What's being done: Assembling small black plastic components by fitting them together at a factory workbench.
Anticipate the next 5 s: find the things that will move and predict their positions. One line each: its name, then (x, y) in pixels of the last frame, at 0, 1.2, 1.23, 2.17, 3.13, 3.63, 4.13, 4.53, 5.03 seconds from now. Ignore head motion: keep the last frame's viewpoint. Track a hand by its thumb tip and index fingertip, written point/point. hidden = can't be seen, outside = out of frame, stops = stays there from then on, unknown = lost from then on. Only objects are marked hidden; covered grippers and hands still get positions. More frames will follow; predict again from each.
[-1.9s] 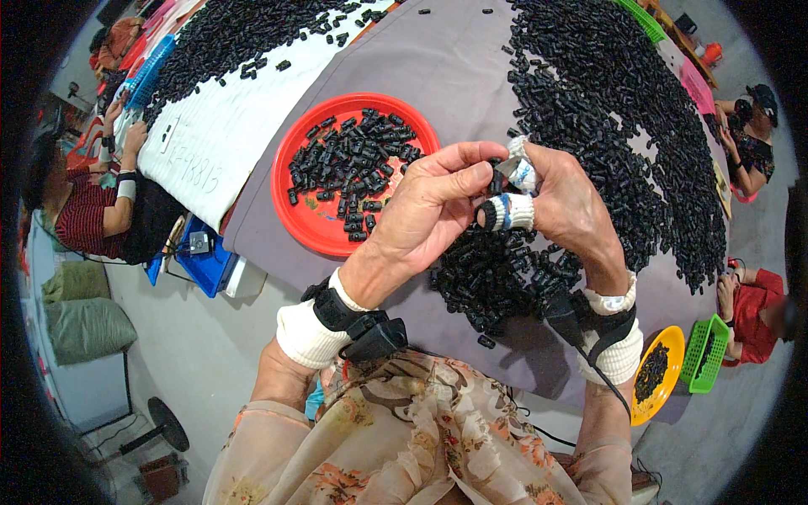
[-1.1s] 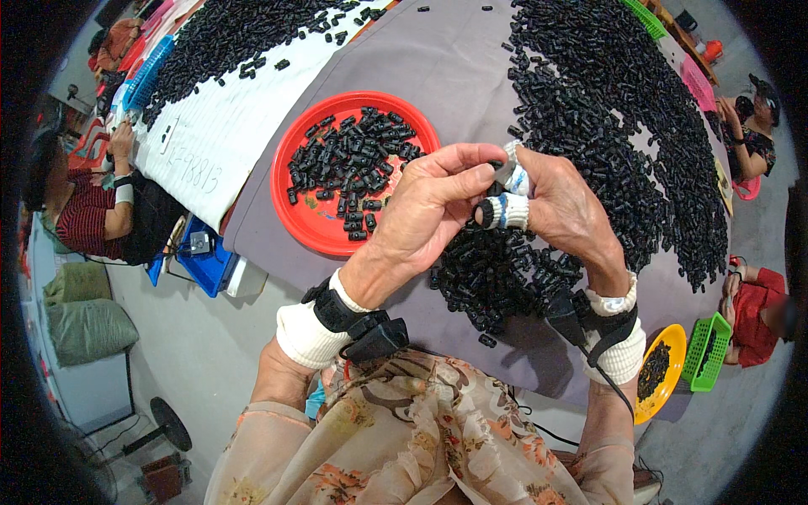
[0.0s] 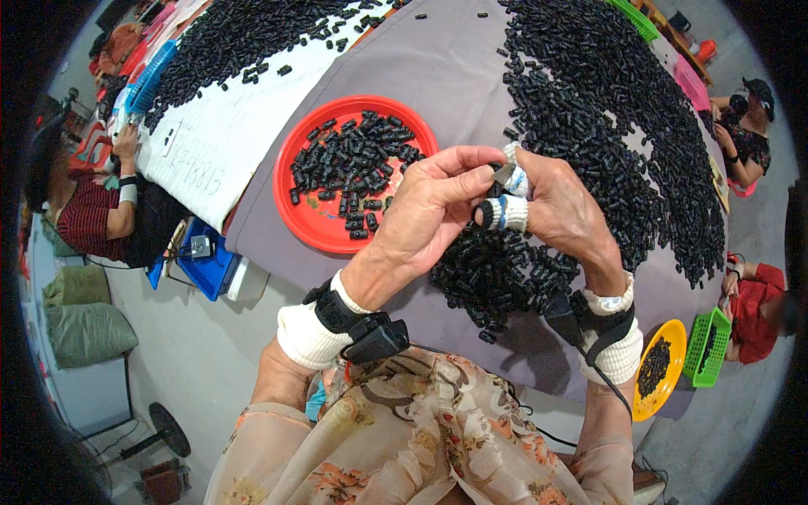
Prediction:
small trimming blade with tape-wrapped handle: (513, 178) (500, 174) (499, 173) (494, 176) (568, 185) (554, 195) (545, 172) (552, 171) (546, 177)
small black plastic component: (494, 181) (471, 179) (471, 179) (476, 184) hidden hidden hidden hidden hidden
left hand: (482, 167)/(495, 156) (458, 161)/(478, 154) (458, 161)/(480, 156) (467, 162)/(483, 156) (442, 209)/(447, 197) (478, 233)/(482, 222) (490, 193)/(487, 171) (498, 188)/(495, 161) (484, 165)/(495, 144)
right hand: (481, 208)/(504, 189) (470, 203)/(491, 185) (469, 205)/(491, 187) (475, 199)/(493, 185) (547, 198)/(547, 196) (538, 211)/(538, 205) (511, 187)/(513, 166) (514, 187)/(519, 166) (496, 194)/(509, 164)

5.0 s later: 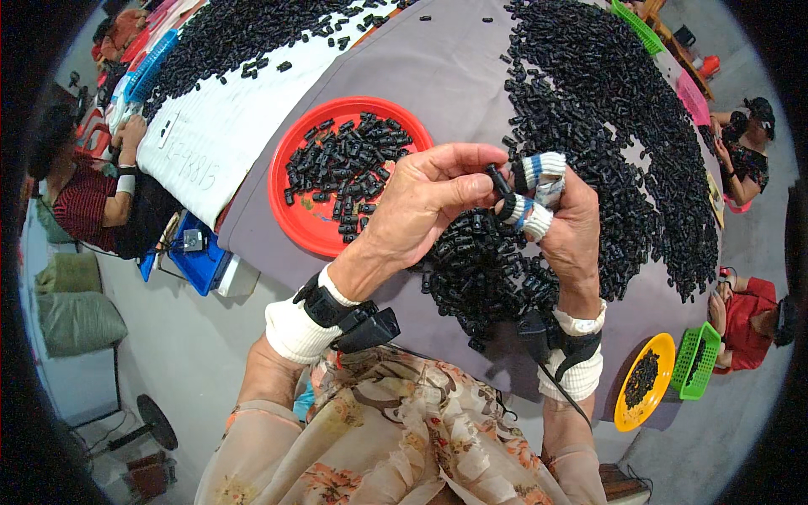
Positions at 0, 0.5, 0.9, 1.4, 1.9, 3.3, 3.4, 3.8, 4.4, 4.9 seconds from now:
small trimming blade with tape-wrapped handle: (547, 192) (551, 196) (546, 193) (539, 183) (526, 174) (517, 179) (523, 175) (517, 179) (512, 186) (511, 186)
left hand: (485, 178)/(497, 156) (500, 180)/(509, 157) (498, 181)/(502, 143) (480, 162)/(489, 140) (486, 164)/(504, 149) (479, 161)/(499, 155) (479, 158)/(498, 149) (480, 169)/(499, 156) stops
right hand: (496, 207)/(510, 177) (498, 208)/(517, 179) (498, 205)/(516, 173) (495, 194)/(511, 168) (486, 206)/(517, 186) (480, 209)/(503, 193) (481, 211)/(504, 192) (480, 214)/(505, 192) (480, 213)/(505, 196) (478, 212)/(489, 196)

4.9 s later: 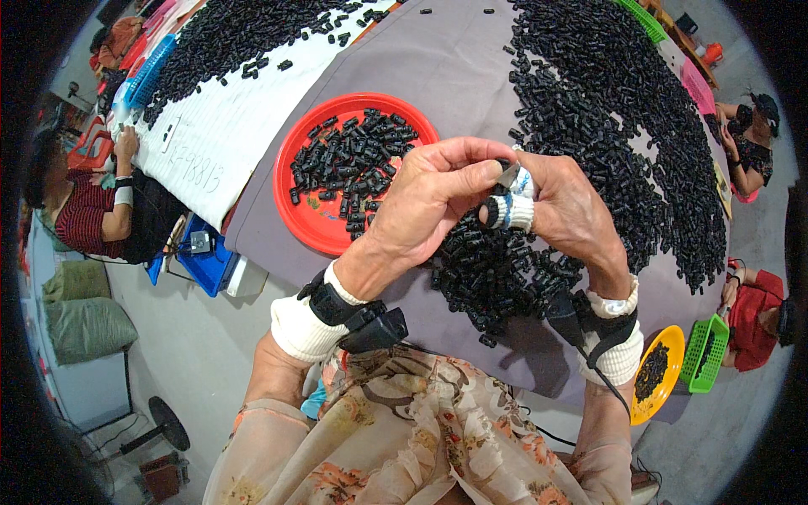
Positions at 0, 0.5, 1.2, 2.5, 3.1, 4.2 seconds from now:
small trimming blade with tape-wrapped handle: (519, 181) (528, 167) (511, 170) (498, 181) (582, 178) (551, 208)
small black plastic component: (501, 178) (492, 174) (481, 174) (479, 183) hidden hidden
left hand: (489, 168)/(505, 154) (480, 163)/(498, 148) (467, 158)/(489, 148) (469, 164)/(488, 158) (418, 188)/(422, 181) (474, 222)/(471, 215)
right hand: (486, 208)/(497, 191) (488, 195)/(513, 179) (475, 199)/(499, 181) (471, 206)/(488, 191) (552, 190)/(559, 191) (533, 226)/(537, 223)

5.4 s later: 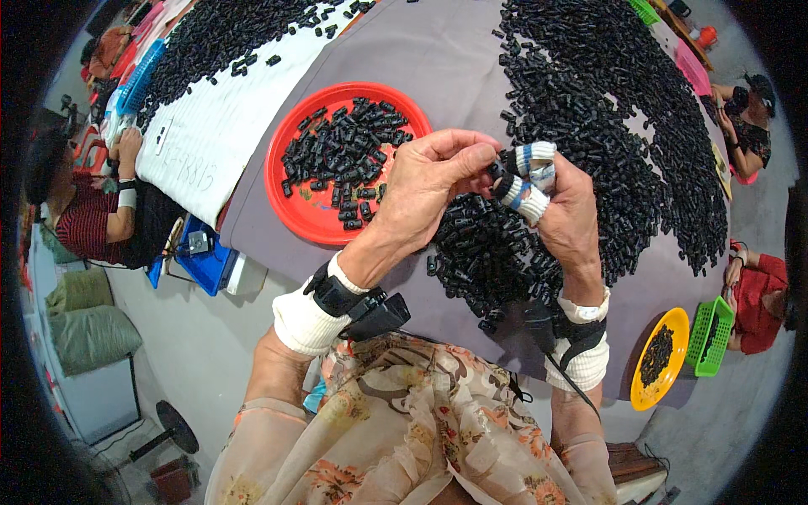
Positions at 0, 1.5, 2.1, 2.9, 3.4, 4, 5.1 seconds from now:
small trimming blade with tape-wrapped handle: (542, 175) (520, 159) (509, 159) (501, 168) (507, 156) (507, 160) (514, 158)
small black plastic component: (497, 168) (485, 161) (482, 165) (481, 166) (482, 167) (483, 167) (478, 155)
left hand: (485, 155)/(493, 147) (467, 146)/(486, 129) (470, 143)/(490, 134) (471, 151)/(488, 141) (469, 145)/(487, 136) (470, 147)/(489, 138) (474, 148)/(477, 125)
right hand: (499, 189)/(507, 169) (478, 190)/(505, 167) (473, 194)/(502, 174) (469, 194)/(490, 174) (470, 196)/(487, 172) (469, 195)/(489, 173) (472, 181)/(481, 135)

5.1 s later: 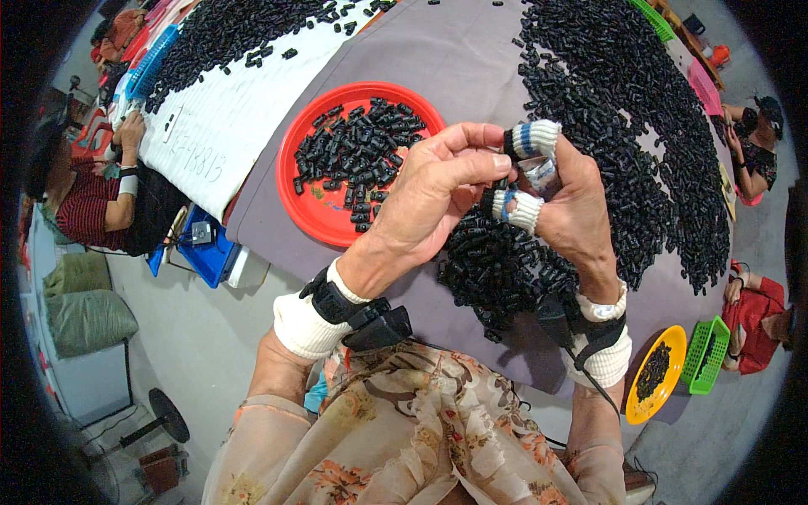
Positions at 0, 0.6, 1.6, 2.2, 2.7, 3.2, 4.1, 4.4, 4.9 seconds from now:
small trimming blade with tape-wrapped handle: (539, 174) (540, 171) (521, 175) (516, 176) (583, 180) (570, 200) (537, 181) (530, 172) (528, 165)
small black plastic component: (505, 169) (506, 169) (493, 180) (479, 158) hidden hidden hidden hidden hidden
left hand: (502, 162)/(504, 138) (483, 164)/(494, 145) (475, 169)/(498, 148) (468, 149)/(484, 136) (433, 180)/(437, 170) (485, 226)/(484, 207) (488, 157)/(506, 163) (477, 151)/(505, 153) (480, 151)/(507, 146)
right hand: (496, 194)/(509, 149) (498, 194)/(515, 153) (489, 207)/(514, 183) (483, 202)/(500, 187) (557, 194)/(561, 193) (559, 217)/(553, 209) (500, 208)/(527, 197) (491, 202)/(521, 193) (492, 196)/(517, 185)

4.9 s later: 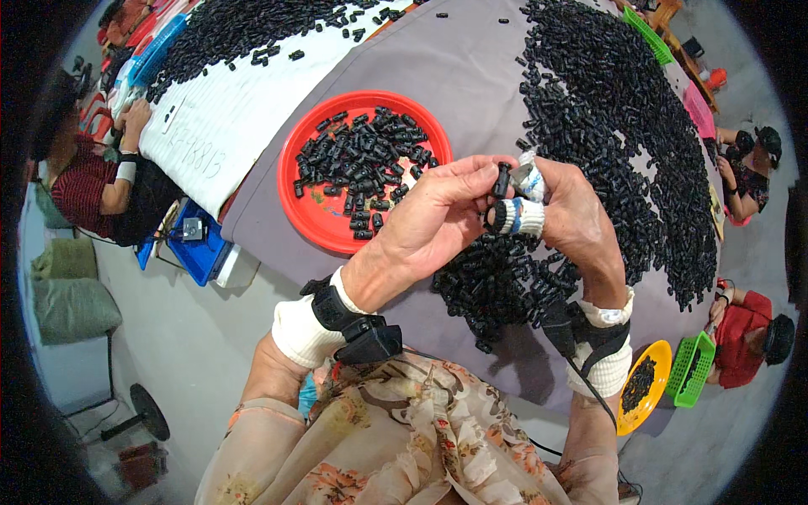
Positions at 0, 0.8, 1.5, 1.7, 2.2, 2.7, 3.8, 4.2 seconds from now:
small trimming blade with tape-wrapped handle: (529, 182) (528, 189) (563, 188) (558, 193) (559, 196) (546, 194) (533, 190) (530, 191)
small black plastic component: (501, 181) (507, 185) (522, 184) (521, 186) (519, 186) (514, 189) (514, 195) (511, 197)
left hand: (486, 166)/(511, 162) (494, 167)/(513, 166) (506, 176)/(524, 162) stops
right hand: (494, 210)/(517, 200) (496, 218)/(515, 205) (506, 210)/(527, 156) (507, 211)/(525, 159) (503, 219)/(525, 164) (499, 224)/(526, 196) (504, 218)/(525, 201) (502, 219)/(520, 208)

